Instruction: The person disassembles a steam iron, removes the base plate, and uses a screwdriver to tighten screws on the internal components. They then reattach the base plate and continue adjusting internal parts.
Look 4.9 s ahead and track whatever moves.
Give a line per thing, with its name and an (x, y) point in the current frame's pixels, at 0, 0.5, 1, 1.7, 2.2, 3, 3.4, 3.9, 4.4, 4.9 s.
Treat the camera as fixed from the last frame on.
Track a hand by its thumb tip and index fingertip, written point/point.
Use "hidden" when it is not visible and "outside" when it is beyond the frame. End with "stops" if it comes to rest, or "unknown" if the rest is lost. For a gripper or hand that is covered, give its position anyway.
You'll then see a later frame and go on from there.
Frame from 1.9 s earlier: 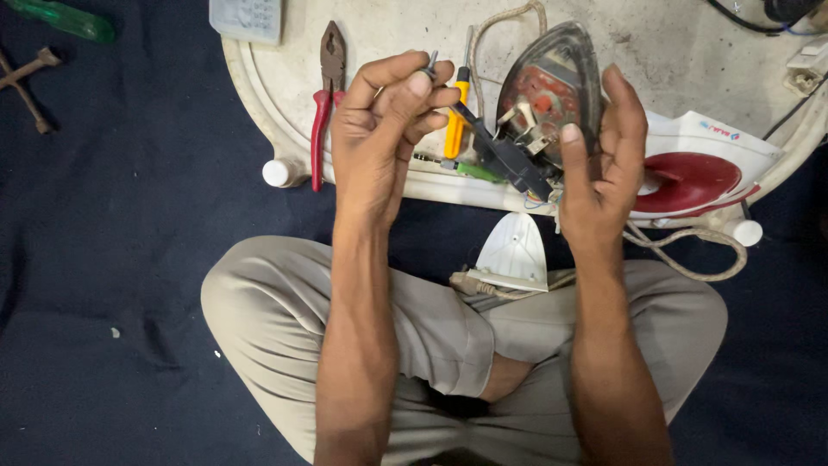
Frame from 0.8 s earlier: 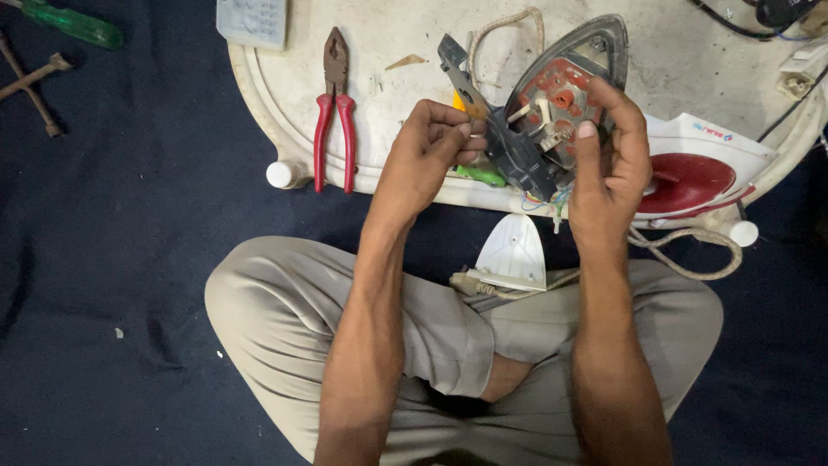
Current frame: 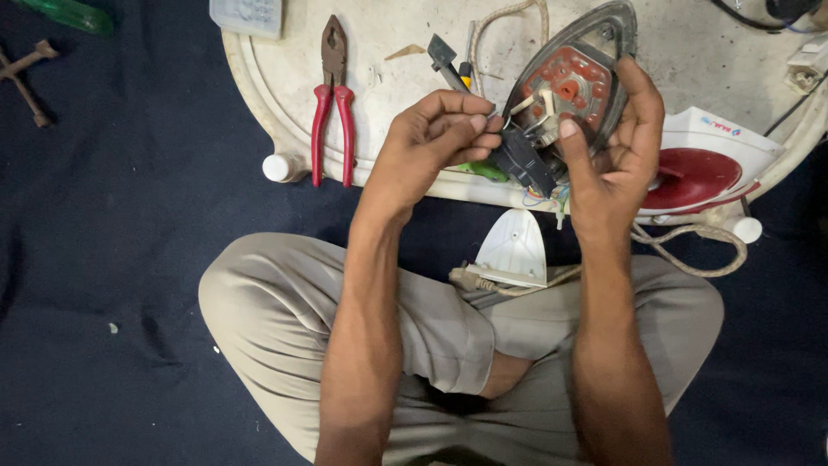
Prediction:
metal iron soleplate with red sealant: (571, 83) (569, 84) (568, 85) (568, 85) (570, 85) (567, 97) stops
dark grey plastic iron cover: (512, 142) (495, 133) (498, 136) (498, 137) (497, 138) (514, 157) (516, 158) (514, 159) (518, 160) (525, 163)
small silver screw: hidden (395, 135) hidden hidden hidden (560, 60) (563, 58) (563, 61) (562, 58) (569, 58)
left hand: (475, 120)/(485, 109) (364, 116)/(362, 109) (386, 130)/(389, 131) (400, 128)/(407, 120) (401, 113)/(395, 107) (533, 88)/(541, 63) (538, 87)/(546, 62) (533, 89)/(544, 66) (538, 82)/(543, 58) (547, 82)/(549, 48)
right hand: (565, 124)/(624, 74) (556, 126)/(632, 70) (554, 129)/(627, 71) (553, 130)/(622, 74) (558, 129)/(633, 72) (565, 127)/(608, 85) (566, 127)/(608, 87) (563, 128)/(604, 87) (565, 127)/(606, 84) (566, 128)/(606, 78)

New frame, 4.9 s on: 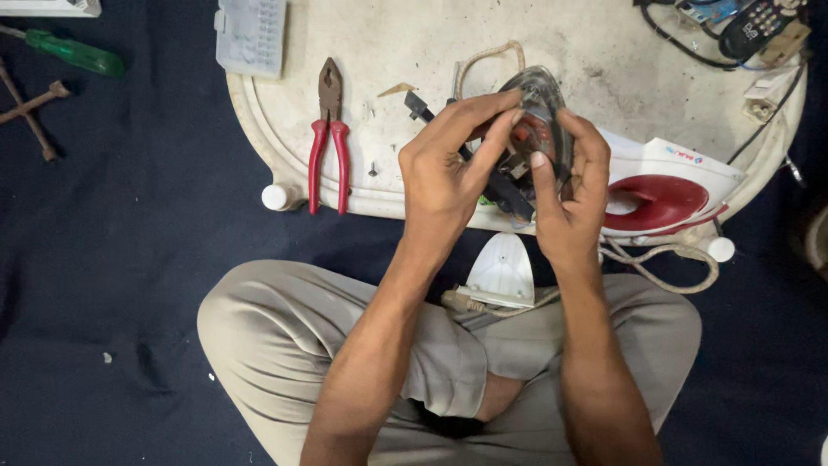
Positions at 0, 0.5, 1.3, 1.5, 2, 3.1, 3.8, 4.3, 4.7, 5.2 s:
metal iron soleplate with red sealant: (536, 135) (537, 134) (534, 132) (535, 132) (521, 143) (541, 127) (538, 122) (552, 113) (563, 110) (550, 119)
dark grey plastic iron cover: (502, 189) (509, 196) (508, 196) (511, 199) (409, 144) (454, 174) (467, 180) (501, 163) (520, 162) (513, 209)
small silver screw: (527, 100) (525, 100) (522, 97) (519, 98) (503, 115) hidden hidden hidden hidden hidden
left hand: (513, 119)/(512, 91) (515, 119)/(505, 101) (517, 119)/(504, 101) (515, 119)/(502, 101) (489, 118)/(488, 118) (392, 189)/(378, 174) (422, 177)/(423, 147) (491, 149)/(480, 88) (512, 139)/(511, 93) (476, 217)/(491, 185)
right hand: (537, 158)/(567, 114) (536, 159)/(567, 115) (535, 160)/(564, 114) (535, 159)/(563, 115) (526, 165)/(544, 128) (553, 148)/(600, 109) (554, 145)/(600, 106) (555, 144)/(596, 97) (563, 150)/(591, 101) (595, 143)/(615, 92)

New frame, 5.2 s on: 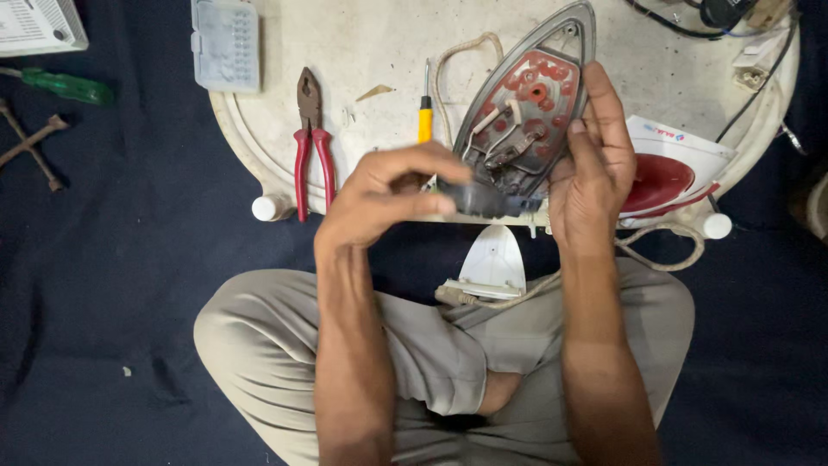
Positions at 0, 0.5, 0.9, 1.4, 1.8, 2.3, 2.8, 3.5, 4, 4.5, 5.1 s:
metal iron soleplate with red sealant: (525, 101) (526, 101) (510, 109) (526, 36) (525, 32) hidden hidden hidden hidden hidden hidden
dark grey plastic iron cover: (486, 199) (495, 232) (500, 213) (499, 133) (505, 129) (503, 131) (496, 135) stops
left hand: (449, 211)/(461, 176) (444, 279)/(460, 255) (464, 237)/(480, 201) (481, 122)/(479, 76) (506, 138)/(496, 41) (506, 121)/(488, 39) (498, 127)/(481, 41) (489, 131)/(480, 65) (495, 129)/(484, 57) (495, 128)/(488, 56) (487, 132)/(476, 65)
right hand: (573, 123)/(591, 67) (572, 120)/(589, 67) (561, 127)/(569, 79) (559, 129)/(554, 83) (535, 130)/(551, 81) (526, 132)/(540, 87) (519, 136)/(542, 86) (507, 144)/(537, 85) (503, 146)/(534, 84) (499, 149)/(534, 78) (497, 148)/(531, 75)

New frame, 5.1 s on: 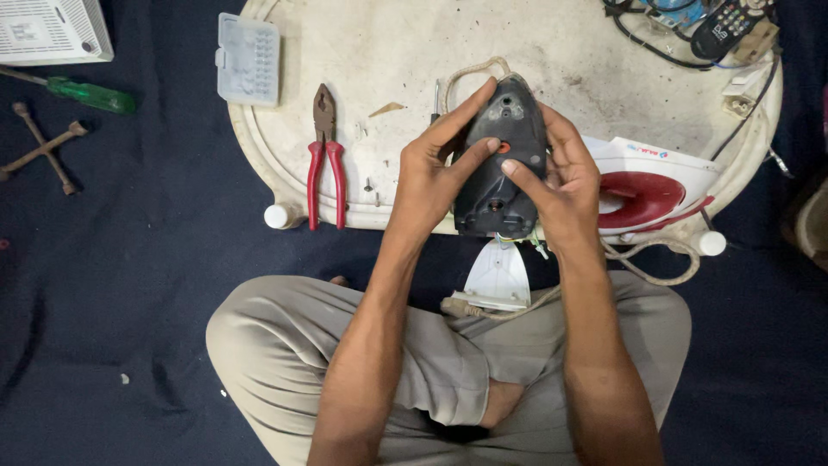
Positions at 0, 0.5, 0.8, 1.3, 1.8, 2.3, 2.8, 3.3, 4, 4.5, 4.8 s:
dark grey plastic iron cover: (501, 158) (499, 160) (497, 161) (506, 154) (499, 153) (496, 153) (490, 158) (489, 155) (459, 125) (482, 103) (488, 102)
left hand: (494, 152)/(484, 94) (495, 146)/(483, 89) (493, 149)/(479, 91) (502, 148)/(501, 95) (497, 139)/(483, 82) (490, 139)/(469, 81) (487, 141)/(473, 90) (486, 135)/(470, 89) (421, 110)/(390, 74) (477, 131)/(424, 53) (475, 126)/(433, 56)
right hand: (503, 167)/(534, 103) (505, 165)/(527, 107) (504, 168)/(522, 108) (517, 165)/(540, 99) (511, 158)/(540, 92) (506, 154)/(528, 92) (501, 157)/(519, 99) (511, 150)/(526, 95) (493, 186)/(503, 98) (514, 163)/(538, 93) (516, 174)/(539, 92)

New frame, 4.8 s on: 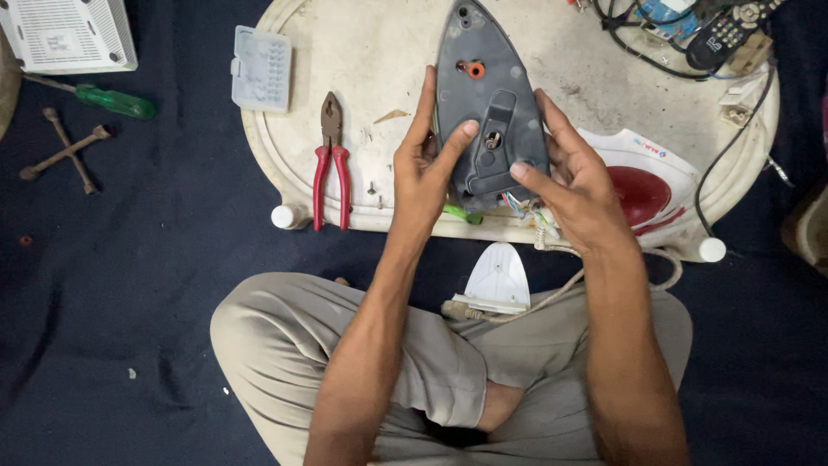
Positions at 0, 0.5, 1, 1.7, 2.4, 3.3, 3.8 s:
metal iron soleplate with red sealant: hidden hidden hidden (523, 93) (517, 97) (505, 98) (503, 97)
dark grey plastic iron cover: (485, 106) (486, 88) (495, 80) (472, 89) (472, 93) (462, 106) (463, 106)
left hand: (473, 127)/(433, 65) (496, 188)/(433, 71) (492, 183)/(446, 75) (474, 128)/(432, 76) (492, 140)/(431, 74) (456, 125)/(452, 95) (455, 128)/(448, 95)
right hand: (513, 173)/(534, 97) (511, 191)/(534, 100) (511, 180)/(551, 90) (484, 191)/(541, 102) (489, 204)/(533, 106) (536, 157)/(526, 115) (536, 162)/(528, 116)

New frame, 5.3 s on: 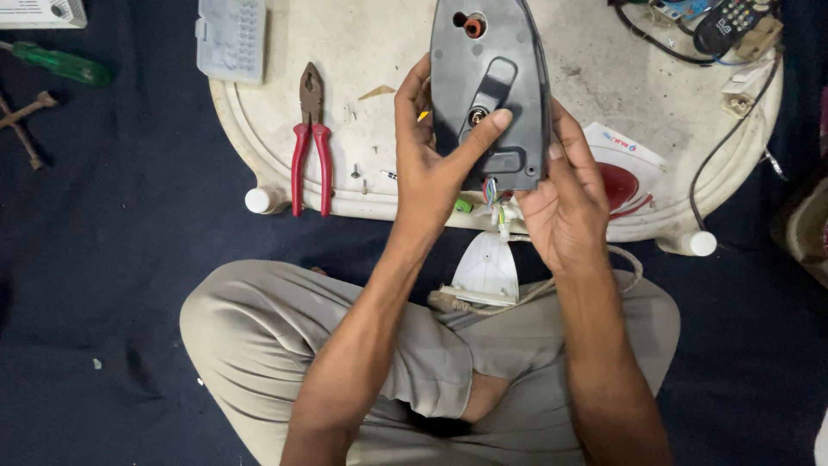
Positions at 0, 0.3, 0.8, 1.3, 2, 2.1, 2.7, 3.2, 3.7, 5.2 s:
dark grey plastic iron cover: (488, 80) (491, 80) (492, 79) (491, 78) (492, 81) (494, 83) (499, 80) (505, 86) (493, 95) (489, 114)
left hand: (505, 118)/(436, 58) (516, 130)/(433, 63) (521, 132)/(437, 65) (515, 132)/(436, 65) (464, 103)/(434, 66) (461, 113)/(428, 68) (461, 109)/(446, 68) (472, 121)/(455, 75) (471, 112)/(456, 74) (472, 114)/(457, 92)
right hand: (553, 144)/(543, 95) (555, 144)/(540, 99) (555, 139)/(539, 97) (540, 147)/(538, 101) (538, 153)/(547, 107) (539, 151)/(546, 106) (547, 152)/(553, 104) (538, 114)/(559, 74) (520, 100)/(529, 71) (503, 102)/(515, 74)

